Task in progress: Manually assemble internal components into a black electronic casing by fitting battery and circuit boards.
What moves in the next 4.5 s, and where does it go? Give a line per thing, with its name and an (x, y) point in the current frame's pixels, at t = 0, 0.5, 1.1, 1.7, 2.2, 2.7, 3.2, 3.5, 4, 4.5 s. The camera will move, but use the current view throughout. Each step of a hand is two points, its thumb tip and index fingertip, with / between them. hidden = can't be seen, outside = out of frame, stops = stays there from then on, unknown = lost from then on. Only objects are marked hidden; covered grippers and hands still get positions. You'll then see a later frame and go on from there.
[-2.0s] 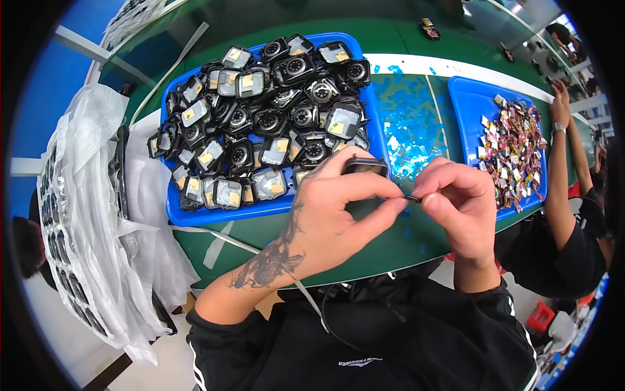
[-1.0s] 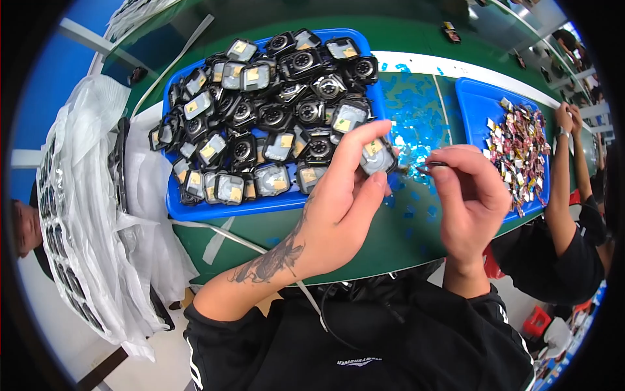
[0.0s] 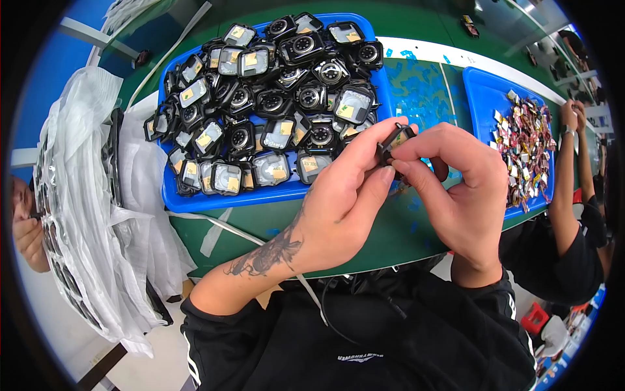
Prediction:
black smartwatch casing: (396, 143) (397, 145) (404, 161) (383, 176) (396, 160) (389, 134) (388, 158) (387, 178) (397, 167) (400, 162)
red circuit board with battery: (398, 176) (398, 178) (397, 195) (396, 200) (395, 203) (395, 182) (406, 197) (417, 195) (408, 183) (406, 179)
left hand: (387, 176)/(397, 121) (391, 177)/(401, 120) (390, 184)/(409, 134) (372, 136)/(374, 109) (392, 168)/(398, 127) (376, 146)/(378, 95) (377, 195)/(399, 168) (388, 203)/(394, 191) (387, 189)/(403, 148) (390, 181)/(401, 126)
right hand: (407, 160)/(406, 154) (409, 170)/(410, 164) (407, 175)/(440, 162) (383, 201)/(395, 180) (419, 165)/(421, 146) (402, 191)/(411, 156) (429, 194)/(427, 179) (426, 198)/(431, 183) (413, 180)/(442, 147) (403, 175)/(424, 132)

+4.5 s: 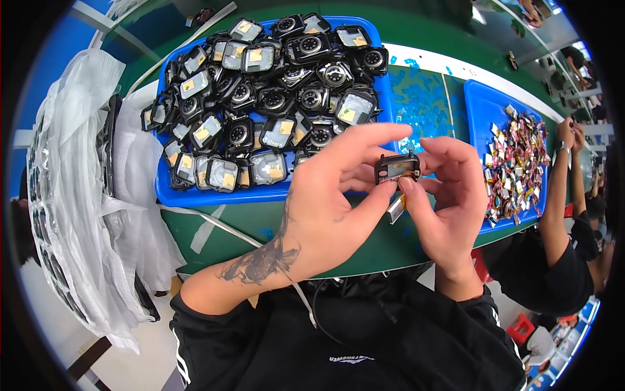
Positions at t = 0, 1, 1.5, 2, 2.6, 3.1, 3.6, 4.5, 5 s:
black smartwatch casing: (397, 168) (425, 29) stops
red circuit board with battery: (401, 186) (425, 24) stops
black smartwatch casing: (278, 132) (318, 131) (343, 132) (347, 130) (357, 141) (385, 190) (378, 166) (378, 157) (370, 143)
red circuit board with battery: hidden hidden hidden (500, 139) (510, 157) (409, 206) (404, 206) (405, 180) (401, 182)
left hand: (387, 186)/(402, 133) (283, 141)/(276, 116) (337, 121)/(344, 105) (350, 139)/(354, 101) (373, 180)/(384, 162) (384, 197)/(406, 186) (397, 217)/(396, 200) (392, 190)/(396, 180) (369, 150)/(374, 110)
right hand: (400, 182)/(424, 141) (432, 21)/(437, 17) (502, 138)/(505, 133) (505, 150)/(510, 142) (512, 152)/(508, 140) (414, 181)/(400, 174) (420, 202)/(421, 200) (412, 185)/(411, 171) (403, 168)/(404, 152)

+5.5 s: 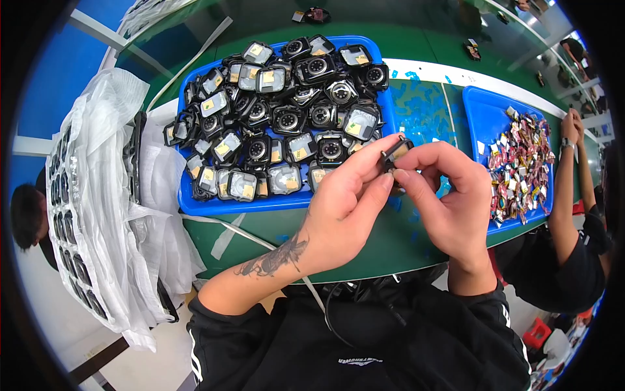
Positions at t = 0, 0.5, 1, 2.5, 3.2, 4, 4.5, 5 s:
black smartwatch casing: (396, 153) (403, 166) (391, 150) (394, 174) (397, 173) (325, 131) (468, 39) (486, 49)
red circuit board with battery: (398, 182) (401, 197) (403, 183) (410, 185) (406, 185) (332, 144) (469, 38) (486, 47)
left hand: (390, 184)/(397, 136) (386, 186)/(399, 145) (380, 163)/(385, 116) (389, 197)/(403, 153) (389, 192)/(407, 148) (365, 161)/(356, 137) (301, 160)/(307, 142) (346, 155)/(344, 133)
right hand: (402, 176)/(407, 170) (404, 177)/(424, 177) (411, 197)/(420, 172) (410, 186)/(427, 166) (405, 185)/(430, 172) (436, 124)/(441, 96) (470, 49)/(478, 45) (511, 120)/(517, 118)

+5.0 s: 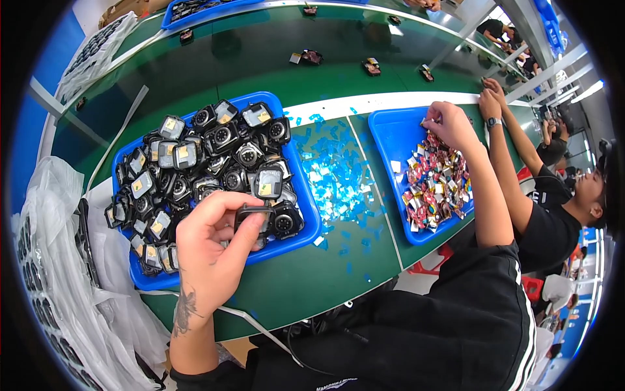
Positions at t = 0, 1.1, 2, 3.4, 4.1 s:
black smartwatch casing: (254, 217) (265, 220) (287, 222) (291, 217) (312, 233)
red circuit board with battery: hidden (422, 152) (320, 244) (324, 226) (343, 244)
left hand: (257, 217)/(251, 197) (279, 231)/(286, 197) (325, 261)/(319, 248) (320, 244)/(319, 240) (330, 261)/(341, 244)
right hand: (426, 125)/(432, 120) (429, 145)/(419, 142) (322, 243)/(319, 240) (328, 225)/(329, 220) (338, 246)/(329, 237)

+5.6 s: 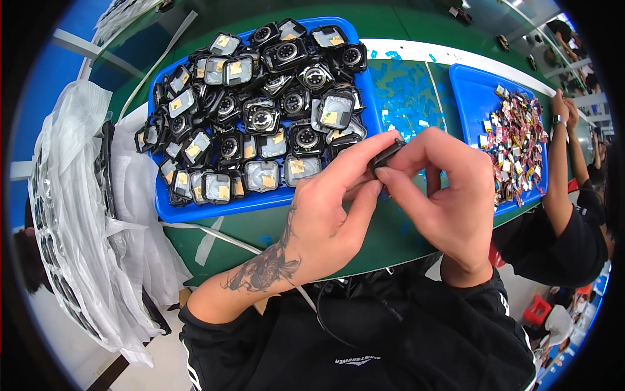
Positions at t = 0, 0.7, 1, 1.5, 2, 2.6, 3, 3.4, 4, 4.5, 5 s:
black smartwatch casing: (387, 155) (380, 136) (379, 159) (379, 157) (373, 155) (404, 13) (438, 12) stops
red circuit board with battery: (382, 182) (388, 177) (403, 189) (399, 161) (392, 158) (405, 6) (440, 8) stops
black smartwatch casing: (262, 116) (262, 116) (262, 116) (262, 116) (262, 116) (288, 127) (313, 137) (333, 148) (361, 138) (369, 161) (381, 170)
red circuit board with battery: hidden hidden hidden hidden hidden hidden hidden (495, 122) (447, 176) (405, 194) (401, 222)
left hand: (373, 186)/(388, 130) (367, 169)/(393, 141) (371, 179)/(394, 164) (385, 183)/(394, 152) (373, 176)/(365, 113) (270, 132)/(268, 117) (319, 133)/(312, 117) (337, 142)/(329, 130) (387, 197)/(394, 158) (392, 208)/(392, 191) (399, 214)/(400, 203)
right hand: (389, 170)/(402, 170) (401, 185)/(405, 168) (416, 184)/(419, 171) (397, 173)/(420, 144) (387, 169)/(402, 125) (397, 28)/(408, 19) (467, 38)/(469, 41) (498, 128)/(497, 116) (458, 173)/(471, 157) (417, 196)/(417, 184) (420, 192)/(413, 196)

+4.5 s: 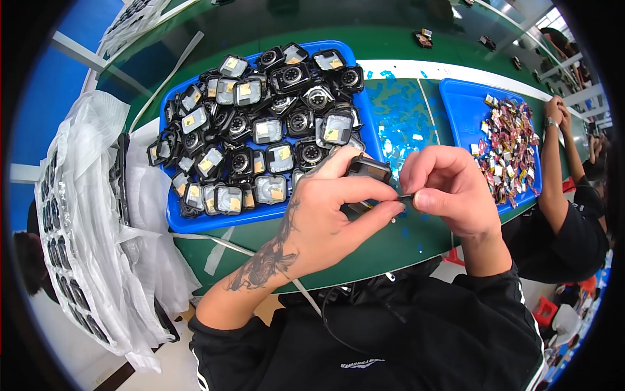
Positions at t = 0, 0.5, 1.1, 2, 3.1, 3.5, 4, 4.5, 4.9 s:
black smartwatch casing: (369, 171) (380, 179) (379, 177) (376, 161) (382, 156) (395, 172) (365, 143) (375, 170) (367, 179)
red circuit board with battery: (402, 199) (400, 224) (401, 217) (408, 181) (381, 179) (382, 177) (383, 174) (399, 198) (393, 195)
left hand: (391, 212)/(391, 197) (398, 217)/(398, 208) (395, 215)/(396, 205) (377, 180)/(393, 150) (374, 188)/(379, 140) (379, 194)/(391, 149) (367, 168)/(351, 112) (376, 198)/(390, 180) (375, 198)/(381, 188)
right hand: (413, 199)/(413, 189) (416, 196)/(410, 201) (412, 190)/(409, 195) (419, 169)/(419, 156) (387, 172)/(391, 173) (392, 180)/(419, 173) (401, 193)/(407, 158) (410, 190)/(405, 184) (401, 196)/(400, 186)

